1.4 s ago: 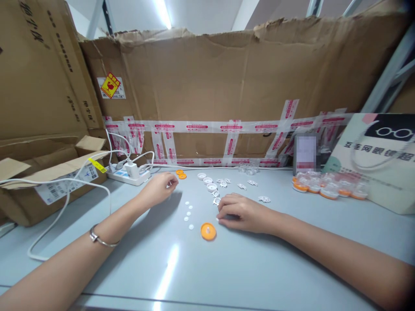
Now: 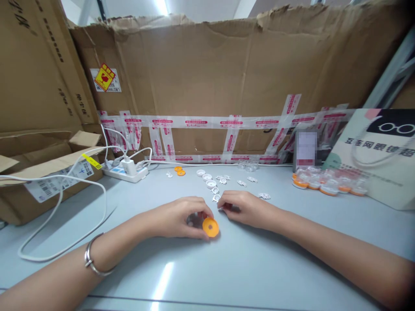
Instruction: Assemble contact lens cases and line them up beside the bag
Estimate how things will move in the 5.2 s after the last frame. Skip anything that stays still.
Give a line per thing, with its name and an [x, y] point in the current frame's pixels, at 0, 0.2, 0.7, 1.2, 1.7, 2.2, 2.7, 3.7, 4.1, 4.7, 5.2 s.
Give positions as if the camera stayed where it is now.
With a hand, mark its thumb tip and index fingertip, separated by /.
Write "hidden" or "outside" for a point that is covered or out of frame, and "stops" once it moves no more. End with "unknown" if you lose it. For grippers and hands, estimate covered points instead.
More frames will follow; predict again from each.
orange round case base: [210, 227] [210, 222] [208, 219] [208, 223] stops
small white gear: [220, 210] [220, 208] [219, 207] [217, 207] [209, 221] [210, 223] hidden hidden hidden hidden hidden
small white gear: [187, 201] [187, 201] [187, 201] [187, 201] [187, 201] [187, 201] [189, 200] [207, 218] stops
left hand: [209, 240]/[215, 225] [210, 233]/[214, 220] [209, 228]/[214, 216] [210, 229]/[213, 220] [211, 229]/[212, 222] [203, 213]/[204, 208] [187, 203]/[189, 201] [203, 220]/[209, 224] [201, 225]/[210, 228] stops
right hand: [228, 209]/[220, 212] [227, 208]/[220, 210] [225, 207]/[219, 210] [223, 209]/[217, 210] [217, 222]/[212, 225] [219, 227]/[211, 229] [219, 227]/[212, 226] [215, 229]/[207, 221] [215, 230]/[208, 221] stops

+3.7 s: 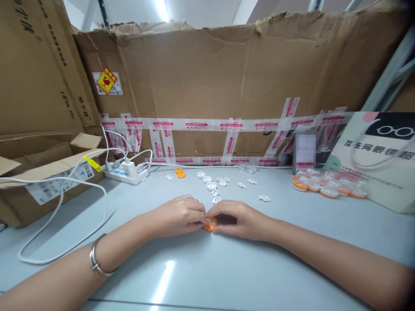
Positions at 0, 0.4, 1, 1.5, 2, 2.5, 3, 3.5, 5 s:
white round gear housing: [211, 186] [211, 186] [211, 186] [211, 186] [211, 186] [211, 186] [211, 186] [221, 185] [211, 213]
left hand: [203, 222]/[209, 227] [201, 227]/[210, 231] [202, 229]/[210, 230] [202, 229]/[210, 230] [205, 223]/[206, 227] [196, 196]/[191, 204] [189, 193]/[194, 191] [196, 196]/[201, 193] [211, 214]/[210, 215]
right hand: [215, 232]/[207, 223] [215, 233]/[208, 224] [216, 233]/[210, 226] [216, 232]/[209, 226] [216, 233]/[211, 227] [218, 223]/[215, 218] [230, 187]/[227, 188] [225, 187]/[224, 189] [214, 230]/[215, 206]

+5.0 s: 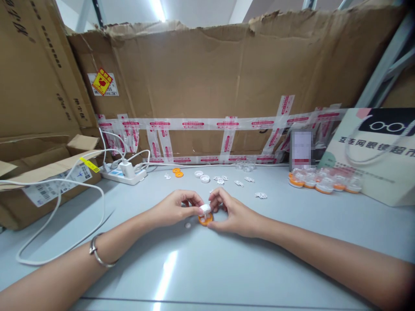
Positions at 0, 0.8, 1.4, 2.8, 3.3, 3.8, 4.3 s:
white lens holder frame: [261, 195] [261, 195] [261, 195] [256, 192] [221, 196] [208, 205] [207, 204]
left hand: [205, 211]/[205, 212] [206, 214]/[209, 214] [203, 219]/[208, 226] [204, 223]/[213, 225] [207, 224]/[211, 211] [210, 223]/[214, 207] [209, 223]/[213, 206]
right hand: [209, 226]/[210, 203] [208, 226]/[211, 203] [210, 226]/[209, 205] [260, 200]/[257, 194] [225, 199]/[220, 203] [213, 207]/[211, 210] [215, 204]/[210, 208]

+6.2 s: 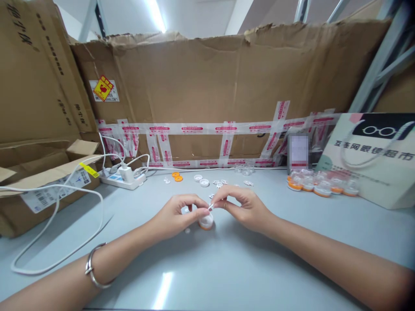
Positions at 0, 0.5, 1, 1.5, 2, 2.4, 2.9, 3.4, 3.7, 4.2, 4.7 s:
left hand: [209, 211]/[212, 214] [204, 206]/[206, 210] [205, 209]/[206, 212] [205, 211]/[206, 214] [204, 211]/[205, 214] [203, 210]/[204, 213] [200, 209]/[199, 211] [201, 209]/[198, 213] [201, 209]/[197, 212] [205, 214]/[201, 215] [207, 213]/[202, 211]
right hand: [216, 203]/[214, 208] [214, 202]/[215, 201] [217, 203]/[215, 205] [215, 203]/[214, 206] [214, 199]/[209, 198] [209, 204]/[206, 204] [209, 204]/[203, 199] [209, 204]/[202, 200] [208, 206]/[201, 202] [207, 210]/[205, 207] [210, 203]/[208, 196]

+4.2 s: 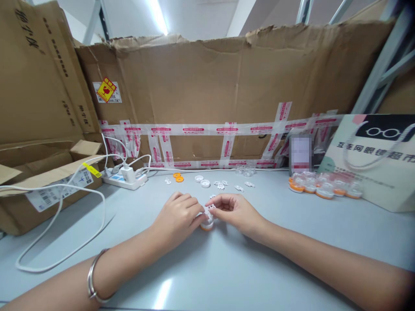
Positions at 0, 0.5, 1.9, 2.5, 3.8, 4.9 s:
white lens holder frame: [209, 211] [210, 206] [210, 194] [210, 199] stops
white perforated lens basket: [211, 209] [212, 203] [224, 187] [212, 199] stops
left hand: [207, 214]/[202, 216] [208, 214]/[204, 212] [211, 198]/[215, 191] [208, 200]/[213, 194] [206, 207]/[210, 200] [207, 205]/[209, 200]
right hand: [209, 210]/[206, 208] [212, 204]/[210, 197] [224, 190]/[225, 185] [212, 203]/[205, 196] [209, 201]/[208, 205] [212, 201]/[207, 201]

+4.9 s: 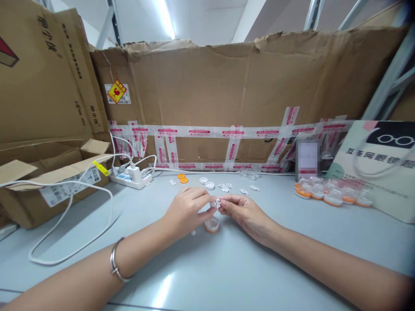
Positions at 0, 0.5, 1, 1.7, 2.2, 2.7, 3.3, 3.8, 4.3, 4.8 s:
white lens holder frame: [216, 203] [221, 203] [215, 199] [213, 213] stops
white perforated lens basket: [217, 203] [222, 203] [215, 199] [213, 213] stops
clear plastic case cup: [254, 176] [254, 176] [254, 176] [254, 176] [254, 176] [254, 176] [254, 176] [258, 177] [262, 177] [263, 177]
left hand: [215, 206]/[217, 202] [218, 207]/[222, 204] [214, 201]/[220, 197] [213, 216]/[216, 213] [211, 216]/[217, 217] [209, 216]/[216, 218] [192, 182]/[193, 186] [191, 185]/[194, 188] [201, 191]/[202, 196] [211, 206]/[213, 209]
right hand: [221, 202]/[215, 202] [219, 202]/[216, 203] [219, 215]/[218, 198] [214, 230]/[218, 209] [213, 230]/[219, 211] [212, 229]/[216, 211] [215, 230]/[217, 212] [243, 181]/[241, 176] [261, 181]/[255, 171] [261, 179]/[257, 172]

